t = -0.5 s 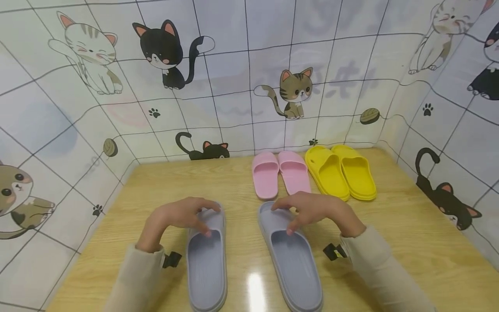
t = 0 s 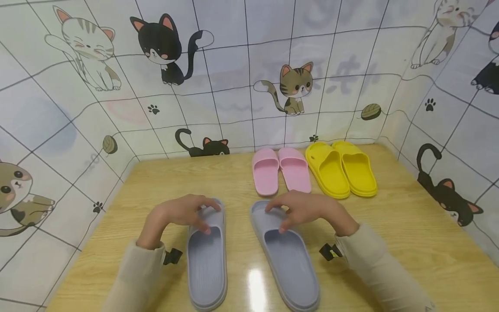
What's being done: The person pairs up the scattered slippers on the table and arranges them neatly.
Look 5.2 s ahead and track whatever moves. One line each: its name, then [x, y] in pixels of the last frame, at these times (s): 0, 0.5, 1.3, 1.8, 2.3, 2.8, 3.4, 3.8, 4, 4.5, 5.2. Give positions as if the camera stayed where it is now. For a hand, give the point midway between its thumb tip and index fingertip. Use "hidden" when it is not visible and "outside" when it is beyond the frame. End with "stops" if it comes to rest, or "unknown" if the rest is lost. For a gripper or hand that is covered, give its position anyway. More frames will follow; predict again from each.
gray slipper: [207, 254] [206, 253] [211, 243] [212, 237] [212, 237] [211, 236] [211, 224] [209, 216] [209, 213] stops
gray slipper: [286, 253] [267, 248] [250, 234] [247, 232] [246, 231] [245, 228] [243, 217] [241, 210] [240, 207] stops
left hand: [218, 222] [219, 221] [220, 212] [219, 207] [220, 231] [221, 236] [221, 220] [222, 210] [222, 205] [222, 218] [221, 218]
right hand: [276, 222] [261, 219] [257, 211] [249, 222] [244, 253] [242, 249] [240, 238] unknown

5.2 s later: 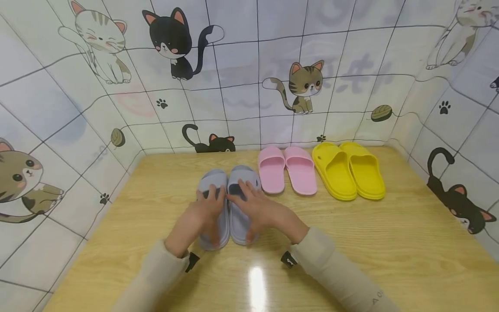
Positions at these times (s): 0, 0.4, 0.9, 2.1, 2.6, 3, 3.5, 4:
gray slipper: [213, 208] [213, 206] [214, 199] [214, 188] [214, 186] [213, 184] [214, 180] [215, 179]
gray slipper: [245, 204] [244, 201] [244, 195] [242, 186] [242, 184] [241, 182] [241, 179] [242, 177]
left hand: [225, 215] [225, 213] [225, 205] [225, 194] [223, 192] [219, 189] [219, 186] [220, 184]
right hand: [239, 219] [239, 216] [238, 208] [239, 198] [239, 197] [240, 195] [243, 192] [244, 191]

